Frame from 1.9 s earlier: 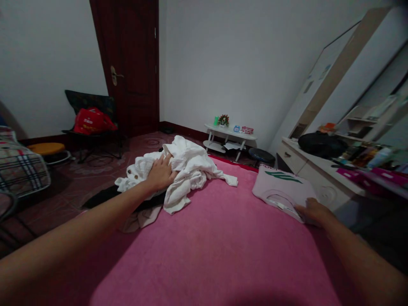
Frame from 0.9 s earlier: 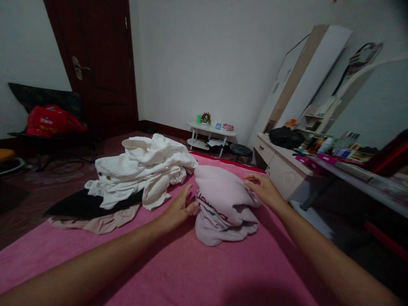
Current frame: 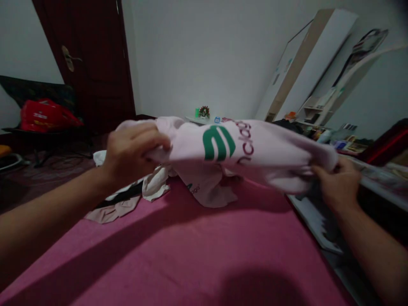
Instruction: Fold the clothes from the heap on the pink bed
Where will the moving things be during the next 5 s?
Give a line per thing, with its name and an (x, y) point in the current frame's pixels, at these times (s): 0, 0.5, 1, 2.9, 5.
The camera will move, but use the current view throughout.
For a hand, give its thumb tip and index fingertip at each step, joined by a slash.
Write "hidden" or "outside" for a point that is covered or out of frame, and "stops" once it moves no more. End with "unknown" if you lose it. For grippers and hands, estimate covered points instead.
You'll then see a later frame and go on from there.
light pink sweatshirt with green logo: (233, 151) (210, 227) (208, 224) (198, 234) (217, 250)
left hand: (164, 154)/(167, 155) (184, 212)/(191, 190) (187, 214)/(190, 193) (170, 194)/(178, 189) (192, 220)/(197, 214)
right hand: (312, 167)/(318, 165) (242, 217)/(236, 190) (227, 217)/(229, 198) (191, 216)/(189, 199) (299, 195)/(321, 184)

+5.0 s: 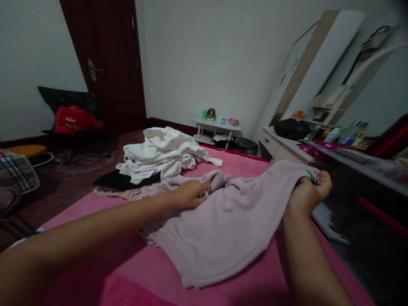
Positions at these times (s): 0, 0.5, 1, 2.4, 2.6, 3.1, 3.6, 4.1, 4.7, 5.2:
light pink sweatshirt with green logo: (226, 221) (216, 226) (208, 224) (233, 176) (232, 175) (227, 183) (233, 180) (225, 206) (221, 209) (234, 217)
left hand: (206, 197)/(210, 194) (159, 138)/(156, 143) (149, 192)/(162, 178) (196, 126)/(194, 122) (200, 130)/(198, 120) (202, 206)/(202, 205) (209, 183)/(200, 162) (181, 193)/(184, 183) (187, 166)/(188, 166) (277, 288)/(282, 283)

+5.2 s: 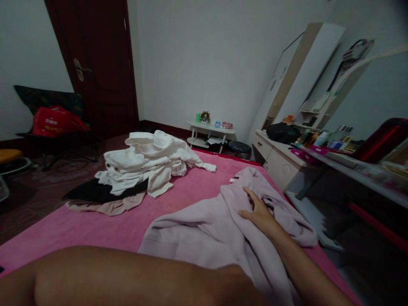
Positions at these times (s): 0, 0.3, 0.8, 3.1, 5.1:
light pink sweatshirt with green logo: (226, 229) (228, 225) (228, 225) (238, 208) (223, 181)
white long-sleeved garment: (171, 153) (178, 151) (176, 147) (166, 149) (166, 149)
left hand: outside (211, 174)/(210, 175) (200, 148)/(200, 145) (183, 107)/(174, 111) (182, 192)/(183, 193)
right hand: (239, 209)/(244, 185) (243, 209)/(244, 191) (243, 208)/(244, 193) (285, 158)/(285, 155) (293, 191)/(284, 188)

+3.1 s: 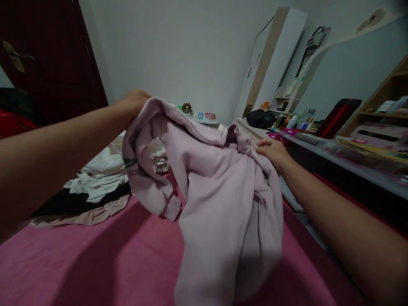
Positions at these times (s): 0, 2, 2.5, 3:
light pink sweatshirt with green logo: (223, 196) (209, 173) (209, 180) (206, 179)
left hand: (157, 101)/(149, 106) (168, 190)/(169, 190) (157, 201)/(166, 190) (143, 199)/(145, 199)
right hand: (262, 144)/(261, 141) (269, 173)/(262, 171) (229, 213)/(229, 217) (254, 190)/(253, 193)

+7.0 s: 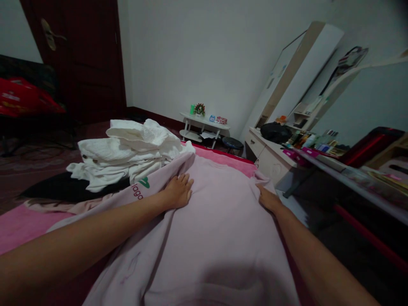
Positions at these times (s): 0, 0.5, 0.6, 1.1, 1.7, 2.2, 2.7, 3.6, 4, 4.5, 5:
light pink sweatshirt with green logo: (217, 229) (203, 243) (203, 243) (204, 229) (211, 214) (213, 210) (209, 209) (215, 212) (220, 225) (211, 220) (210, 217)
left hand: (192, 191)/(193, 180) (182, 200)/(190, 194) (169, 197)/(179, 188) (171, 187)/(172, 169) (186, 161)/(191, 151) (192, 143)/(194, 142) (192, 158)/(199, 146) (138, 166)/(135, 163) (255, 199)/(267, 173) (147, 216)/(148, 203) (150, 202)/(146, 202)
right hand: (264, 195)/(258, 183) (203, 200)/(203, 187) (201, 204)/(201, 190) (225, 187)/(225, 178) (238, 182)/(245, 171) unknown

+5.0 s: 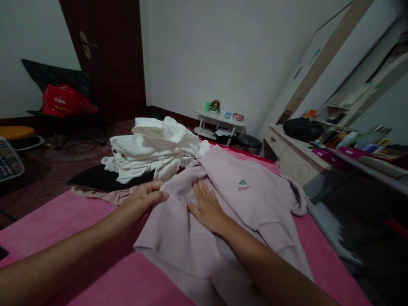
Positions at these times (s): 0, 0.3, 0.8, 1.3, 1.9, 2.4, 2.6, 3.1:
light pink sweatshirt with green logo: (229, 217) (231, 220) (242, 217) (243, 215) (241, 212) (235, 203) (232, 206) (237, 221)
left hand: (173, 197)/(168, 196) (181, 198)/(173, 198) (208, 221)/(197, 221) (229, 242)/(221, 245) (225, 187)/(224, 174) (228, 190)/(232, 178) (227, 187)/(222, 171) (226, 207)/(218, 187)
right hand: (189, 204)/(193, 185) (208, 196)/(200, 187) (255, 148)/(246, 146) (254, 177)/(261, 166) (268, 182)/(260, 179) (220, 159)/(222, 154) (220, 158)/(224, 154) (221, 170)/(225, 164)

